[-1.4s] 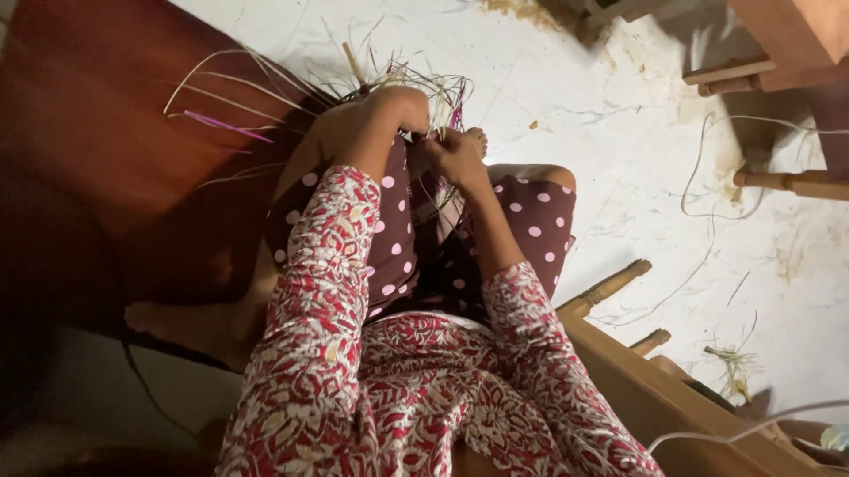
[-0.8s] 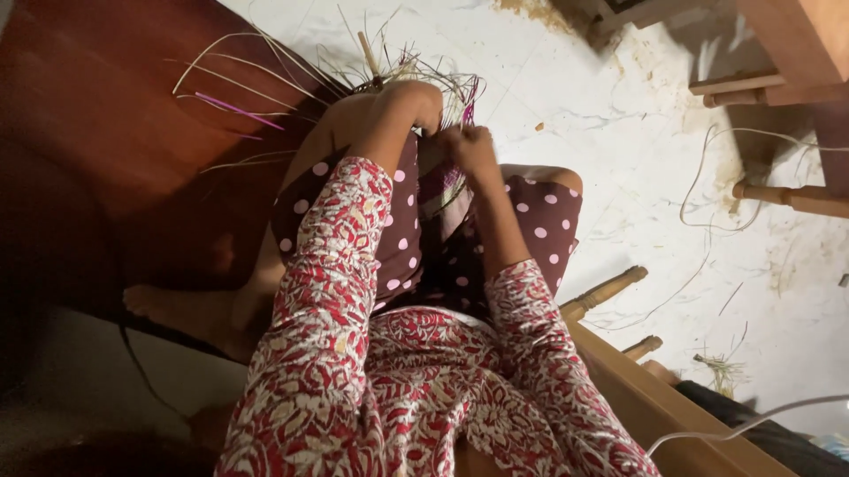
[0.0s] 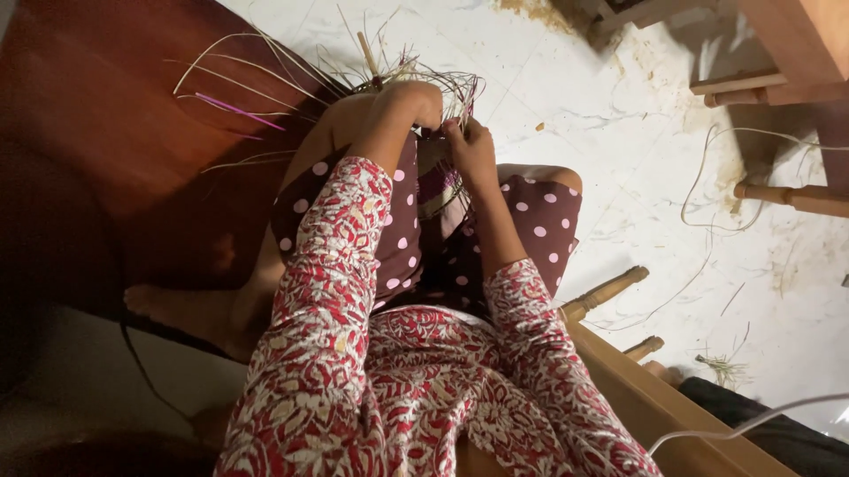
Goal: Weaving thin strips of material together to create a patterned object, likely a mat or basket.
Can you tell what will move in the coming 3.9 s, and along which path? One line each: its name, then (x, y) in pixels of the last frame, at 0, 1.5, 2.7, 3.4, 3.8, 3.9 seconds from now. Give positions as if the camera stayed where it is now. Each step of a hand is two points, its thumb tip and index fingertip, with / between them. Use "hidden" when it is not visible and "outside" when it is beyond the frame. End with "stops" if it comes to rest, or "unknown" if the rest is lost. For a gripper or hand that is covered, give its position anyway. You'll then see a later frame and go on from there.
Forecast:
left hand: (428, 125)/(420, 128) (427, 125)/(426, 128) (442, 132)/(438, 124) (433, 131)/(432, 125) (436, 136)/(434, 132) (439, 134)/(435, 132)
right hand: (448, 121)/(452, 138) (429, 138)/(442, 157) (433, 148)/(445, 158) (451, 117)/(456, 129) (453, 133)/(462, 141) (445, 149)/(451, 153)

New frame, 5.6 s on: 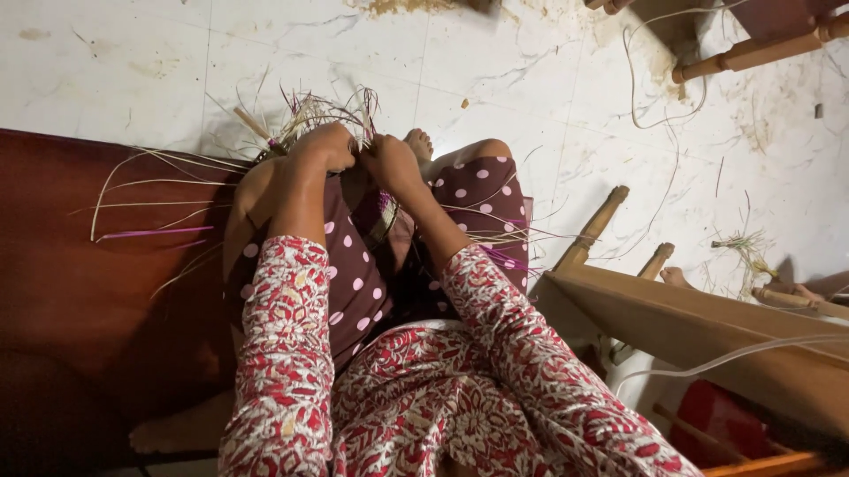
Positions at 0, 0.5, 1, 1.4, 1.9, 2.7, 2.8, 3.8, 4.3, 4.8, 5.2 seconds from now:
right hand: (360, 158)/(371, 158) (360, 176)/(370, 176) (360, 171)/(371, 169) (357, 157)/(368, 166) (364, 152)/(376, 156) (355, 167)/(370, 176) (357, 164)/(375, 173) (370, 160)/(387, 159) (360, 143)/(374, 150) (366, 163)/(371, 174) (363, 149)/(374, 159)

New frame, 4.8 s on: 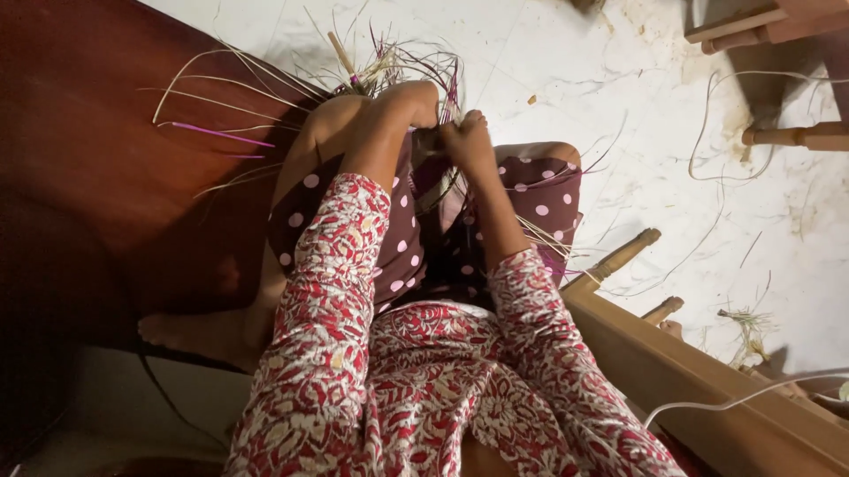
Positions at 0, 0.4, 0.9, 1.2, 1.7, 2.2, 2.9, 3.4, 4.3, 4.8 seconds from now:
left hand: (423, 126)/(421, 126) (426, 123)/(423, 123) (425, 120)/(422, 123) (435, 129)/(426, 123) (432, 119)/(430, 122) (422, 118)/(424, 120) (429, 121)/(427, 121) (428, 122)/(433, 106) (434, 127)/(431, 123) (435, 116)/(436, 115)
right hand: (442, 129)/(444, 142) (442, 115)/(451, 128) (439, 127)/(459, 137) (450, 112)/(459, 121) (445, 126)/(447, 129) (444, 134)/(450, 141) (447, 117)/(454, 126) (440, 131)/(444, 136) (455, 116)/(454, 129) (449, 126)/(451, 127)

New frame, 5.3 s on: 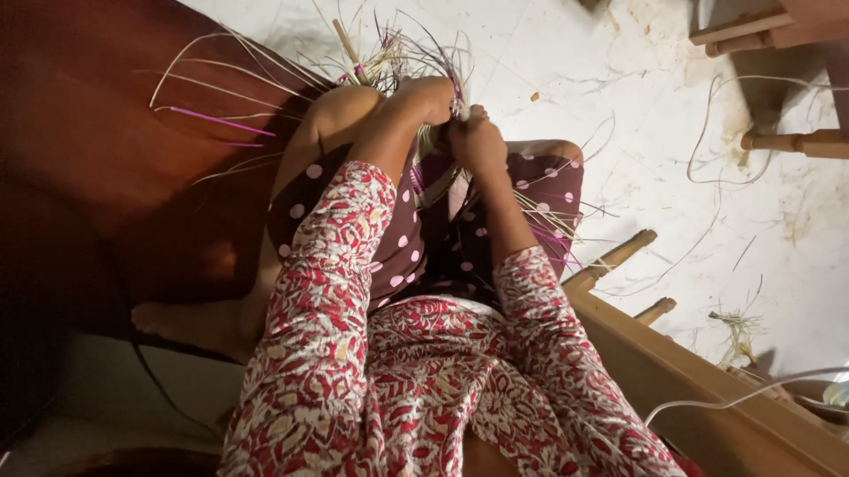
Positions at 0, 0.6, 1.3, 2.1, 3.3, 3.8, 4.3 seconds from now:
right hand: (457, 125)/(464, 131) (465, 112)/(470, 112) (460, 125)/(471, 127) (460, 122)/(465, 129) (468, 113)/(478, 120) (459, 130)/(470, 136) (458, 136)/(470, 146)

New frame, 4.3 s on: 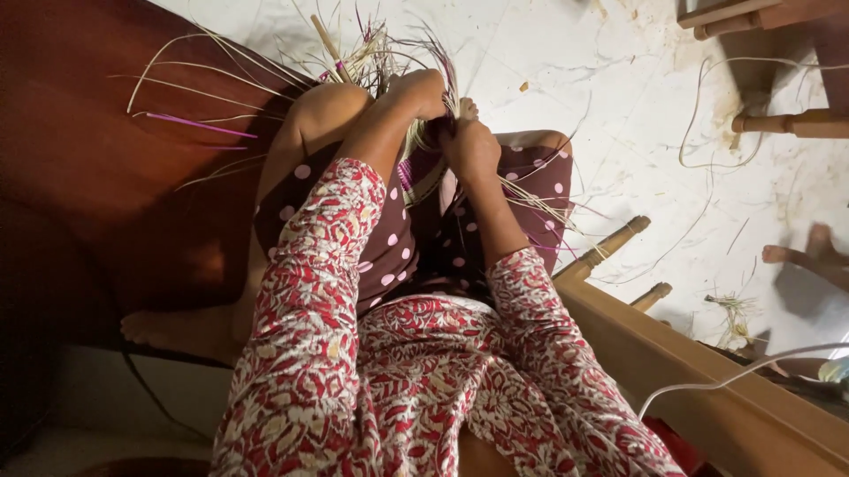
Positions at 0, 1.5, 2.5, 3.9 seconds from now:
right hand: (445, 131)/(458, 140) (443, 125)/(463, 128) (450, 116)/(457, 117) (485, 84)/(489, 77)

